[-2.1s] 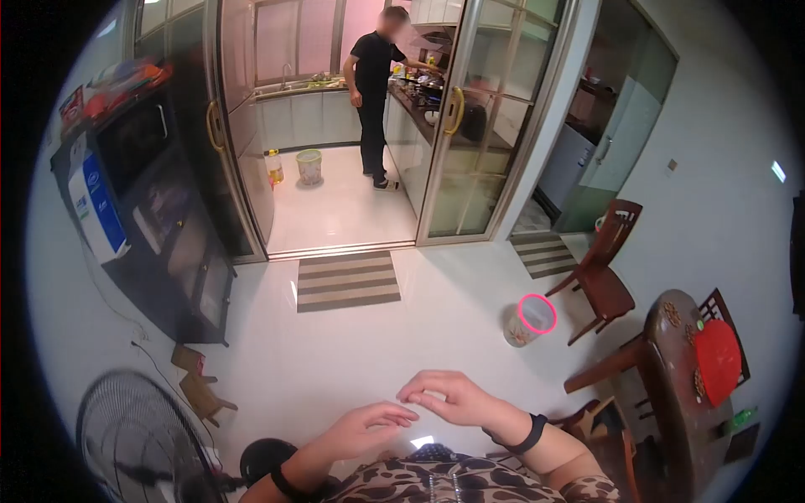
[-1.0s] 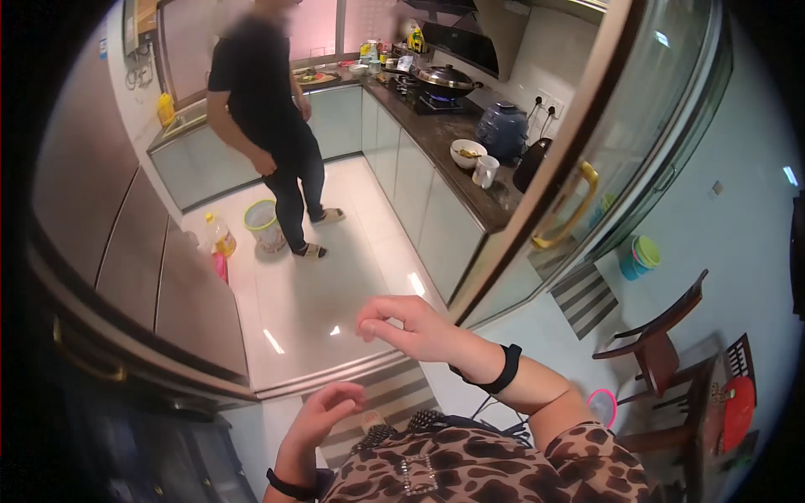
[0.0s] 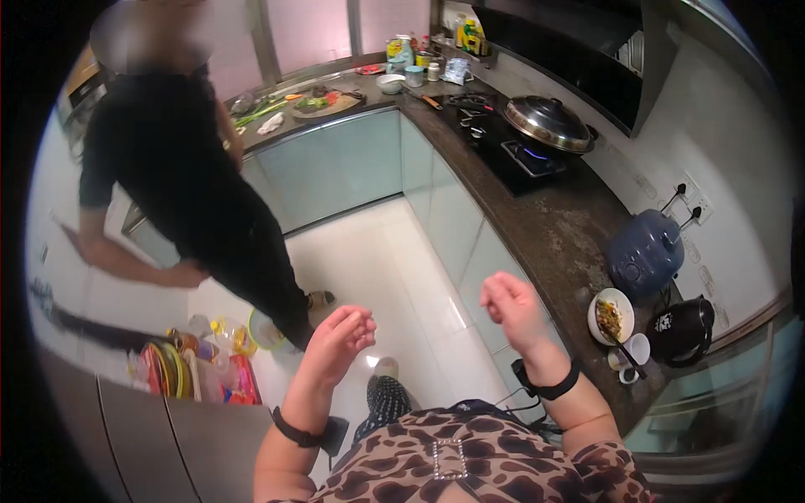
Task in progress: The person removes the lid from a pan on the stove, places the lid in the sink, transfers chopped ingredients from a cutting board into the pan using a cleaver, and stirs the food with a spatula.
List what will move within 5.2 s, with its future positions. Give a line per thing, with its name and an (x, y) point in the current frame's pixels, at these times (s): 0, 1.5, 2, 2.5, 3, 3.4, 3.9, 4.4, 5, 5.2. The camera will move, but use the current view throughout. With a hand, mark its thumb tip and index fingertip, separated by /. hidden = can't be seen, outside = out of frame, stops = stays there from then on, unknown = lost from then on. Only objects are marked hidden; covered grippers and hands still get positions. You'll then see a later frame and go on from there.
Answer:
left hand: (356, 313)/(364, 315) (467, 90)/(474, 95) (470, 102)/(472, 112) (471, 104)/(471, 111) (468, 101)/(469, 109) (466, 101)/(467, 109) (463, 100)/(464, 108) (457, 100)/(459, 108) stops
right hand: (487, 283)/(482, 304) (497, 99)/(498, 97) (476, 81)/(479, 82) (479, 83)/(480, 85) (449, 114)/(450, 115) (444, 120)/(446, 120) (457, 108)/(458, 108) (487, 94)/(487, 94) (515, 87)/(516, 87) (537, 93)/(541, 93)

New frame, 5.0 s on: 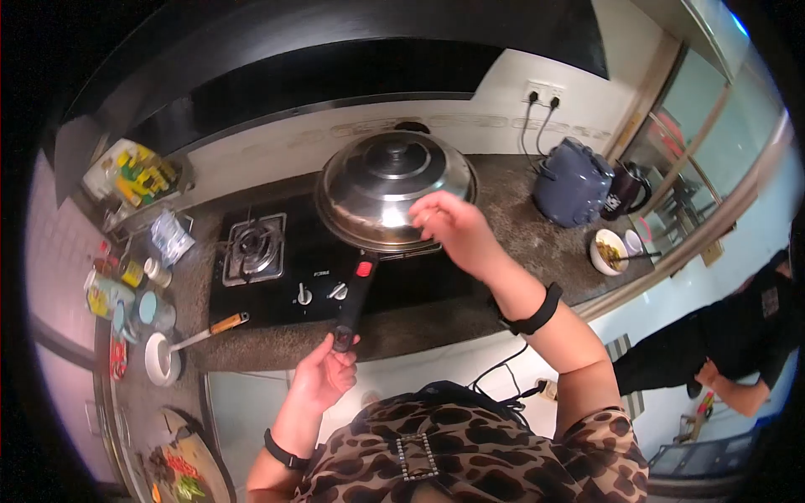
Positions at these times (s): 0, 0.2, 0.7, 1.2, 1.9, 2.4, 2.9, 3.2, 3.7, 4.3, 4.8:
left hand: (325, 334)/(355, 338) (326, 335)/(357, 338) (325, 348)/(340, 362) (325, 340)/(342, 360) (336, 335)/(344, 344) (341, 332)/(355, 330) (344, 330)/(361, 324) (343, 328)/(360, 322) (343, 331)/(360, 322) (272, 359)/(286, 352) (268, 502)/(269, 495)
right hand: (421, 217)/(416, 214) (420, 178)/(419, 171) (393, 153)/(392, 135) (391, 155)/(391, 137) (392, 157)/(391, 139) (391, 156)/(391, 139) (390, 157)/(392, 140) (390, 156)/(391, 138) (392, 156)/(391, 138) (314, 205)/(305, 202) (255, 452)/(249, 464)

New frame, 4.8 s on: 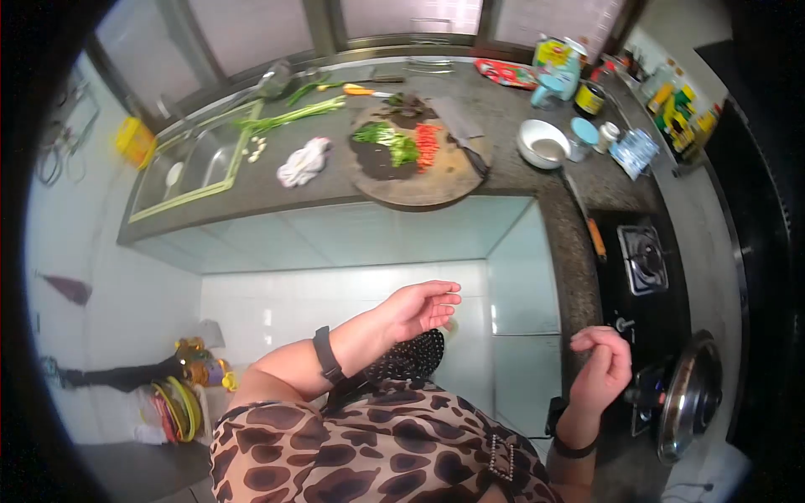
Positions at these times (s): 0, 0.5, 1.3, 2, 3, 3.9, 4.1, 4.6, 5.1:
white cloth with pink trim: (303, 162) (303, 162) (307, 165) (269, 169) (277, 168) stops
left hand: (447, 285)/(458, 288) (255, 272)/(266, 269) (181, 234)/(191, 229) (205, 183)/(215, 181) (263, 136)/(267, 124) (293, 104)/(297, 99) (293, 107)/(298, 100) (293, 118)/(299, 110) (286, 123)/(287, 119)
right hand: (596, 341)/(591, 335) (331, 290)/(324, 288) (290, 178)/(300, 151) (262, 171)/(259, 151) (245, 201)/(251, 182) (272, 226)/(276, 212) stops

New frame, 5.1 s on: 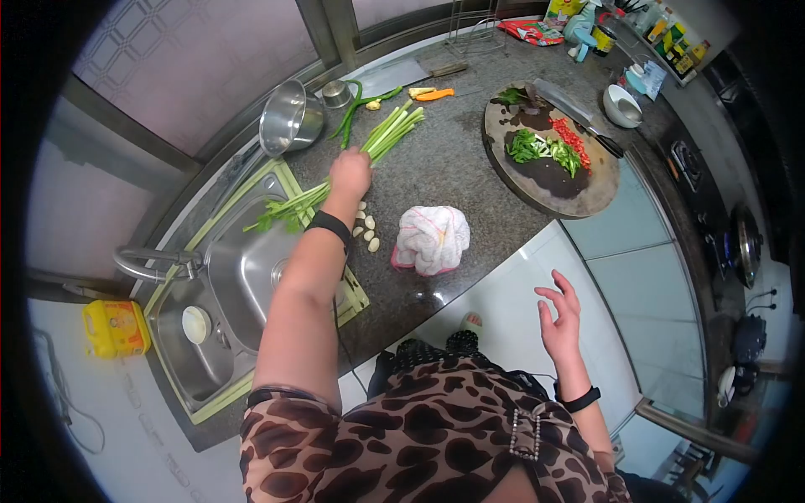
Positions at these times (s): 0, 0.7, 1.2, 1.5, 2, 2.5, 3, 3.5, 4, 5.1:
white cloth with pink trim: (431, 240) (431, 240) (431, 240) (431, 240) (431, 240) (431, 240) (431, 240) (425, 248) (438, 246) (386, 306)
small pale vegetable scrap: hidden (356, 193) (425, 401) (470, 470) (505, 474) hidden hidden hidden hidden hidden
left hand: (372, 172)/(368, 167) (349, 202)/(351, 195) (427, 412)/(418, 404) (472, 470)/(466, 464) (510, 475)/(508, 475) (501, 475)/(497, 472) (455, 447)/(443, 439) (448, 300)/(431, 285) (428, 297)/(419, 273) (399, 330)/(392, 307)
right hand: (543, 306)/(539, 293) (508, 289)/(502, 276) (425, 393)/(414, 392) (465, 471)/(462, 474) (516, 474)/(514, 479) (506, 465)/(502, 470) (452, 307)/(436, 292) (458, 247)/(441, 236) (456, 253)/(441, 242) (422, 325)/(410, 317)

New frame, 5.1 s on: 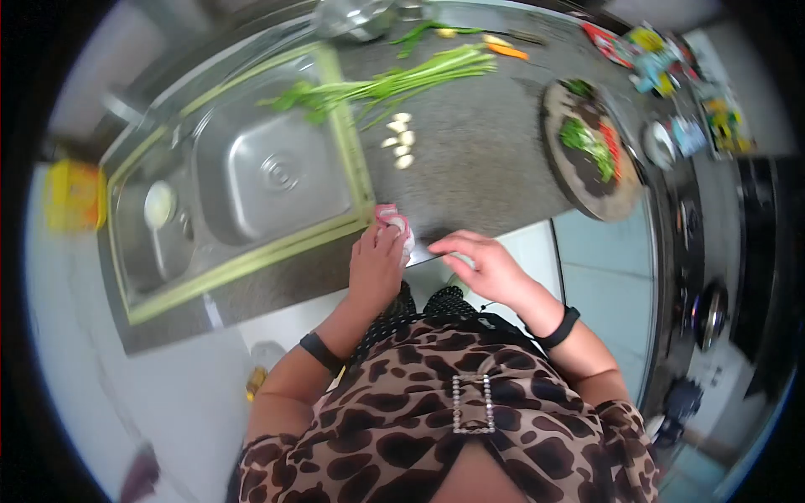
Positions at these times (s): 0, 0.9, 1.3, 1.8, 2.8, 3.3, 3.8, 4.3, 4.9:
white cloth with pink trim: (396, 231) (536, 165) (531, 165) (531, 165) (531, 165) (531, 165) (526, 140) (596, 88) (606, 109)
bunch of purple-green leaves: (579, 89) (579, 89) (590, 98) (575, 100) (434, 148) (453, 105) stops
left hand: (404, 261)/(406, 234) (552, 161)/(554, 137) (605, 121)/(616, 107) (588, 105)/(595, 97) (459, 138)/(458, 135) (485, 116)/(484, 85) (529, 143)/(527, 128) (595, 93)/(597, 81) (601, 109)/(614, 108)
right hand: (448, 261)/(437, 249) (626, 296)/(624, 288) (636, 277)/(634, 267) (643, 238)/(640, 230) (637, 202)/(632, 197) (632, 208)/(626, 202) (650, 207)/(646, 198) (636, 170)/(640, 157) (639, 160)/(643, 150)

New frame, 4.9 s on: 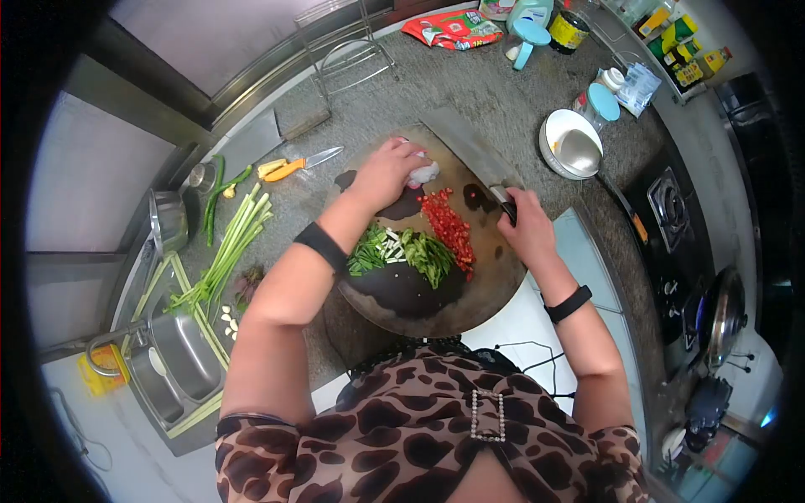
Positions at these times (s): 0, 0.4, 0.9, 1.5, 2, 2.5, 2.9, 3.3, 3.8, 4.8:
white cloth with pink trim: (419, 170) (364, 176) (263, 258) (274, 283) (284, 288) stops
cleaver with black striped handle: (474, 156) (472, 154) (478, 144) (452, 147) (464, 151) (465, 163) (473, 172) stops
left hand: (409, 177)/(428, 163) (346, 197)/(367, 181) (260, 263)/(254, 247) (273, 298)/(259, 275) (356, 314)/(347, 291) (458, 369)/(462, 344) (486, 393)/(498, 383) (506, 425)/(518, 411) (577, 452)/(584, 444) (627, 432)/(604, 441)
right hand: (506, 216)/(511, 192) (504, 216)/(509, 192) (510, 199)/(516, 181) (498, 223)/(504, 208) (499, 216)/(507, 198) (510, 253)/(516, 233) (525, 374)/(528, 358) (525, 451)/(527, 439) (586, 490)/(586, 484) (606, 477)/(595, 476)

